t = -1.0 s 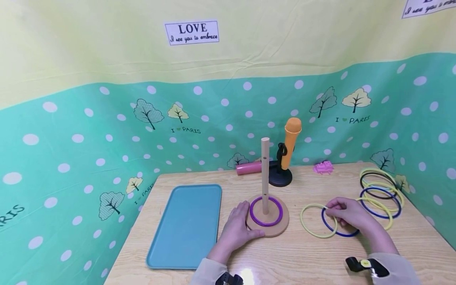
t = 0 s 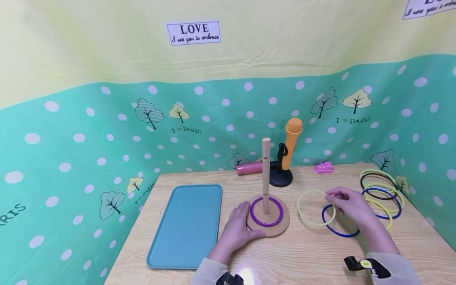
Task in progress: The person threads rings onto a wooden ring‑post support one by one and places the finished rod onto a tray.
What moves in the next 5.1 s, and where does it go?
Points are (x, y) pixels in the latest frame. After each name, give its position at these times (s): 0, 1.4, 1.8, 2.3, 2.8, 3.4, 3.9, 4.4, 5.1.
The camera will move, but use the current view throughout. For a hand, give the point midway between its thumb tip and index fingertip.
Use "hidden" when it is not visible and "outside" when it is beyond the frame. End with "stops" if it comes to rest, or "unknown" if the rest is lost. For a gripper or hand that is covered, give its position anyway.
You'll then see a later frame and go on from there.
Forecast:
pale yellow-green ring: (316, 207) (314, 181) (311, 173) (300, 166) (286, 160) (272, 155) (267, 162) (267, 173) (270, 189)
right hand: (325, 197) (326, 173) (323, 164) (314, 155) (302, 149) (288, 146) (282, 153) (281, 166) (283, 182)

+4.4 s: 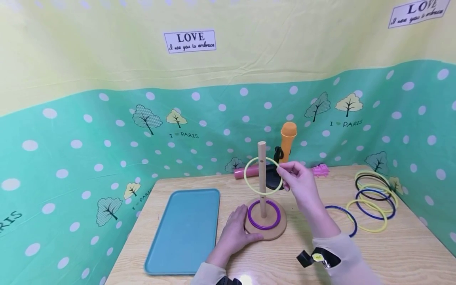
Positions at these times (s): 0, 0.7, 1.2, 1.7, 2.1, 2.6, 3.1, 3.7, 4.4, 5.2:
pale yellow-green ring: (264, 176) (267, 192) (268, 201) (266, 207) (266, 211) stops
right hand: (277, 168) (279, 184) (278, 192) (277, 199) (275, 202) (274, 205) (274, 206) (276, 204) (293, 198) (320, 195)

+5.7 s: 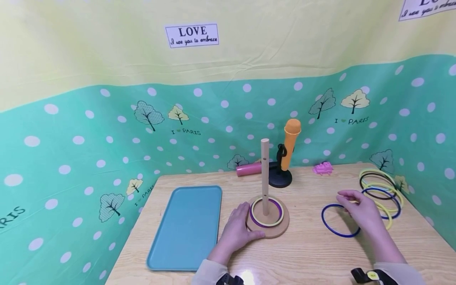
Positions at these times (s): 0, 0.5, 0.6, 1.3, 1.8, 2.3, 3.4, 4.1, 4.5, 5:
blue ring: (341, 220) (341, 220) (341, 220) (340, 221) (337, 223) (337, 222) (333, 215) (330, 201) (325, 191) (318, 182)
right hand: (339, 196) (347, 199) (348, 199) (347, 203) (345, 209) (345, 212) (345, 204) (342, 193) (337, 182) (330, 173)

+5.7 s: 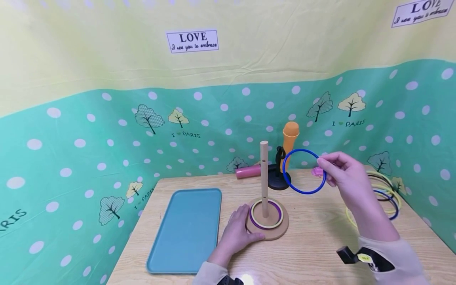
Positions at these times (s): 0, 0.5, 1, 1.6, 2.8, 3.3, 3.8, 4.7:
blue ring: (304, 171) (289, 164) (274, 159) (266, 163) (267, 192) (268, 203) (268, 209) (268, 212)
right hand: (317, 161) (302, 152) (287, 146) (279, 152) (277, 182) (277, 194) (277, 201) (276, 205)

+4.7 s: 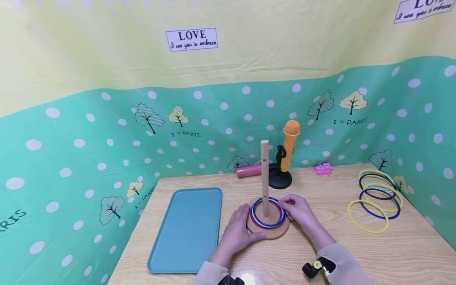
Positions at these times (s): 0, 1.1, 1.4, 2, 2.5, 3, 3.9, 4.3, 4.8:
right hand: (277, 205) (289, 198) (302, 196) (332, 194) (352, 196) (368, 199) (391, 207) (392, 212) (389, 216)

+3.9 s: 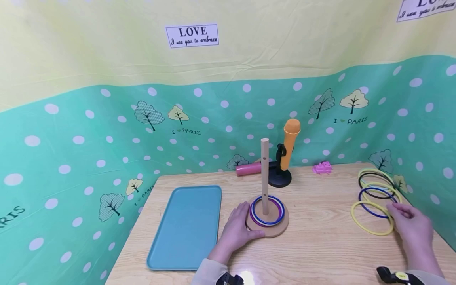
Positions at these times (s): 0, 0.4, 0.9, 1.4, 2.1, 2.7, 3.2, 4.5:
yellow ring: (373, 218) (372, 218) (371, 218) (371, 215) (364, 206) (355, 192) (344, 180) (300, 158)
right hand: (390, 207) (391, 211) (388, 215) (390, 213) (381, 202) (368, 188) (359, 174) (314, 146)

